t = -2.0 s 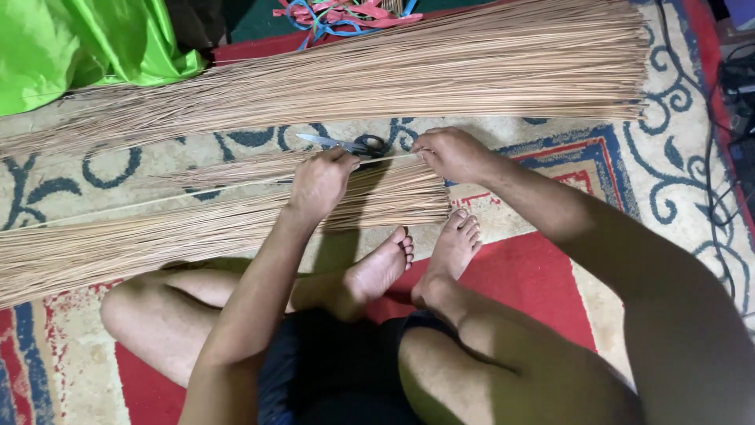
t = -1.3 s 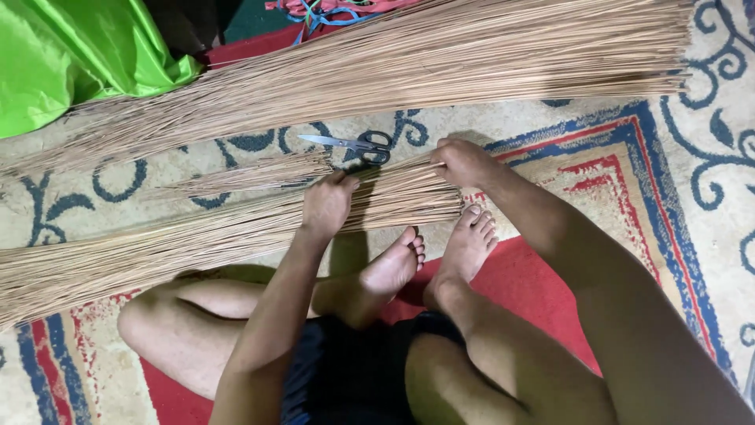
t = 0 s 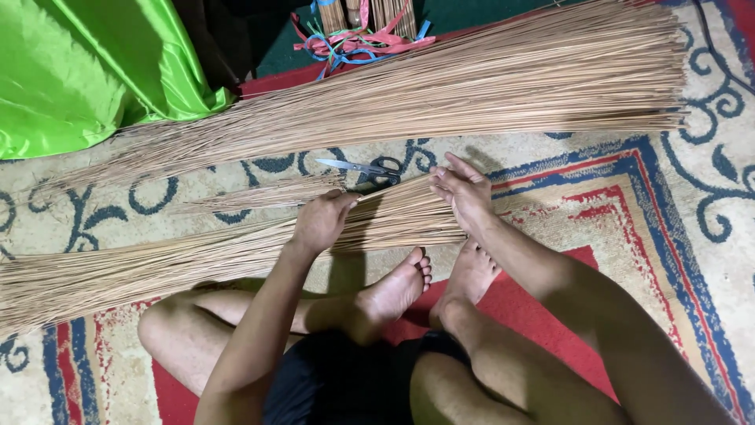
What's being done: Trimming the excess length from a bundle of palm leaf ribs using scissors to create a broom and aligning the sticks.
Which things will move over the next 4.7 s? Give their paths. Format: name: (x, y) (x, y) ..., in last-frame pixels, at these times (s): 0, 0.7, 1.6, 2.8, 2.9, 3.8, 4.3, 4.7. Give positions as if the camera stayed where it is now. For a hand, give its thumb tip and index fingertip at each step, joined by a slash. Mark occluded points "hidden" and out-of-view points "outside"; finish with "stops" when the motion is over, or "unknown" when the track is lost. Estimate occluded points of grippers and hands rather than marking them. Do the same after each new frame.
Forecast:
thin palm leaf ribs: (283, 218) (277, 227) (281, 223) (344, 205) (348, 205) (396, 205) (452, 206) (492, 197)
left hand: (349, 206)/(359, 201) (357, 203)/(359, 212) (369, 214)/(372, 210) (329, 212)/(336, 210) (321, 216)/(329, 214) (328, 224)/(335, 219) (363, 227)/(370, 223) (316, 223)/(317, 223)
right hand: (440, 169)/(449, 154) (453, 165)/(467, 152) (403, 215)/(402, 212) (427, 204)/(424, 203) (433, 202)/(430, 201) (436, 209)/(432, 207) (390, 225)/(391, 221) (442, 211)/(439, 209)

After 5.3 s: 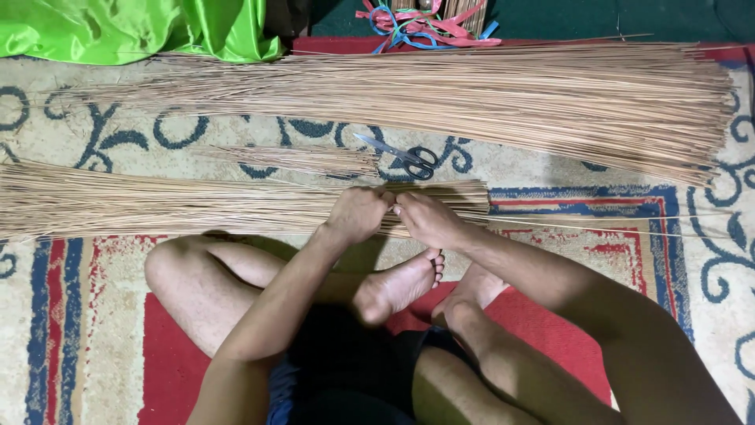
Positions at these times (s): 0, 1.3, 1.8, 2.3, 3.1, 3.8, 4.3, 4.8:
black-handled scissors: (401, 155) (401, 155) (407, 160) (401, 154) (388, 173) (385, 174) (380, 173) (373, 169)
thin palm leaf ribs: (501, 220) (493, 212) (443, 209) (439, 220) (435, 250) stops
left hand: (383, 204)/(383, 207) (323, 173)/(329, 160) (330, 177)/(335, 162) (333, 186)/(330, 180) (357, 193)/(349, 181) (360, 196)/(354, 184) (358, 197)/(352, 184) (349, 200)/(342, 188)
right hand: (403, 214)/(402, 212) (396, 177)/(393, 186) (424, 171)/(431, 164) (416, 172)/(418, 160) (387, 180)/(412, 176) (387, 183)/(410, 176) (387, 182)/(409, 174) (384, 181)/(398, 170)

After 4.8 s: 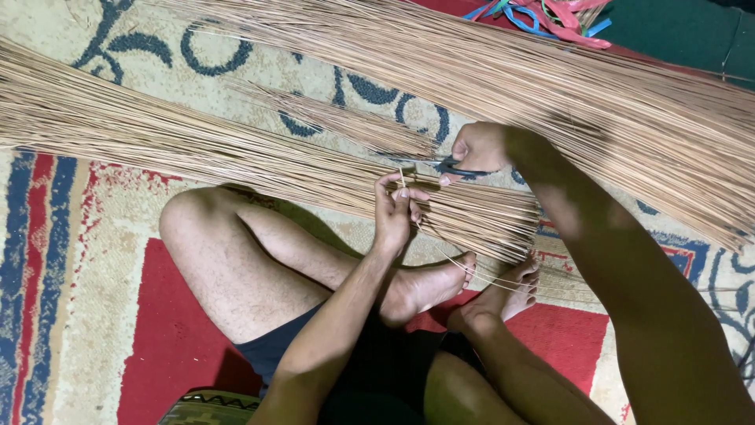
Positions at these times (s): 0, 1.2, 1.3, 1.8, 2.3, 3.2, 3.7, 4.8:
black-handled scissors: (439, 164) (454, 138) stops
thin palm leaf ribs: (490, 279) (559, 247) (558, 243) (560, 247) (550, 243) (455, 211) (436, 189) hidden
left hand: (401, 190)/(397, 175) (331, 147)/(295, 150) (382, 165)/(347, 148) (402, 184)/(398, 184) (451, 213)/(445, 205) (440, 217)/(435, 210) (399, 186)/(402, 187) (402, 200)/(408, 192)
right hand: (453, 187)/(469, 176) (474, 216)/(467, 218) (472, 217)/(465, 217) (493, 228)/(488, 225) (477, 225)/(469, 221) (475, 225)/(467, 220) (548, 231)/(534, 223) (523, 232)/(525, 223)

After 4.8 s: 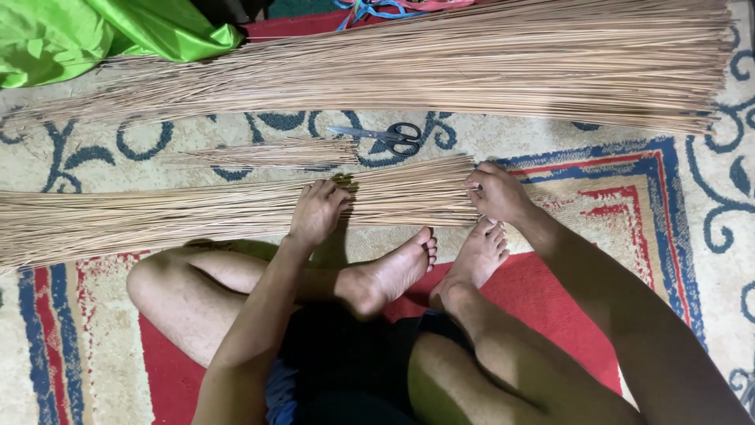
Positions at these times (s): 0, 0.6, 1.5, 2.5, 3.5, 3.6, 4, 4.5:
single palm leaf rib: hidden hidden hidden (329, 123) (360, 162) (354, 164) (357, 169) (316, 171)
left hand: (345, 207)/(344, 199) (316, 147)/(313, 144) (308, 112)/(308, 111) (301, 140)/(299, 137) (323, 170)/(324, 169) (305, 171)/(304, 170) (340, 176)/(336, 177) (303, 178)/(297, 181)
right hand: (472, 195)/(470, 186) (395, 154)/(396, 148) (370, 137)/(372, 132) (364, 146)/(363, 143) (392, 166)/(393, 165) (407, 164)/(406, 164) (395, 171)/(394, 168) (430, 169)/(428, 168)

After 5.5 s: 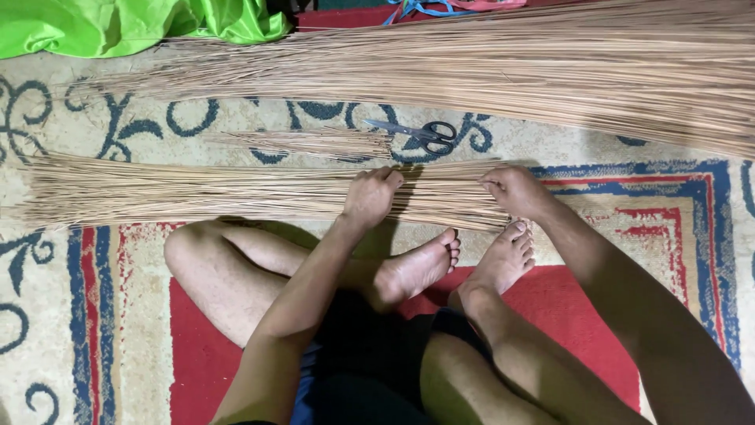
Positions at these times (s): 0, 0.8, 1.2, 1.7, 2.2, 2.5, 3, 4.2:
thin palm leaf ribs: hidden hidden hidden hidden hidden hidden (385, 109) (430, 154)
left hand: (397, 182)/(396, 182) (405, 182)/(405, 183) (408, 184)/(405, 186) (390, 170)/(388, 167) (356, 105)/(354, 104) (355, 93)/(354, 96) (352, 100)/(351, 102) (420, 163)/(412, 158)
right hand: (487, 188)/(481, 186) (524, 183)/(514, 177) (529, 183)/(521, 176) (473, 152)/(471, 151) (430, 125)/(430, 123) (423, 132)/(425, 128) (421, 138)/(424, 135) (450, 161)/(448, 160)

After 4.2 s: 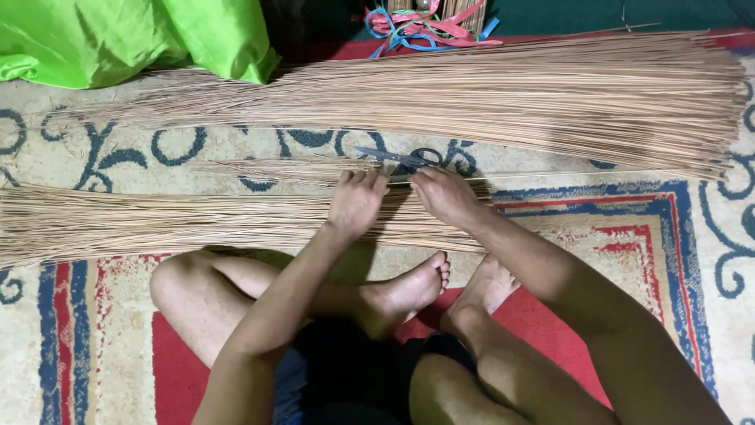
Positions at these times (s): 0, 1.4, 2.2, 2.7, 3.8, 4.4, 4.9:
thin palm leaf ribs: (399, 179) (343, 177) (325, 184) (314, 182) (332, 186) (332, 187) (332, 199)
left hand: (389, 188)/(381, 184) (328, 181)/(321, 181) (387, 189)/(391, 189) (396, 181)/(397, 184) (398, 189)/(397, 188) (400, 180)/(405, 177) (404, 187)/(419, 180)
right hand: (418, 186)/(416, 184) (476, 186)/(479, 184) (477, 193)/(473, 192) (488, 190)/(485, 186) (482, 198)/(481, 190) (503, 160)/(502, 161) (518, 156)/(537, 139)

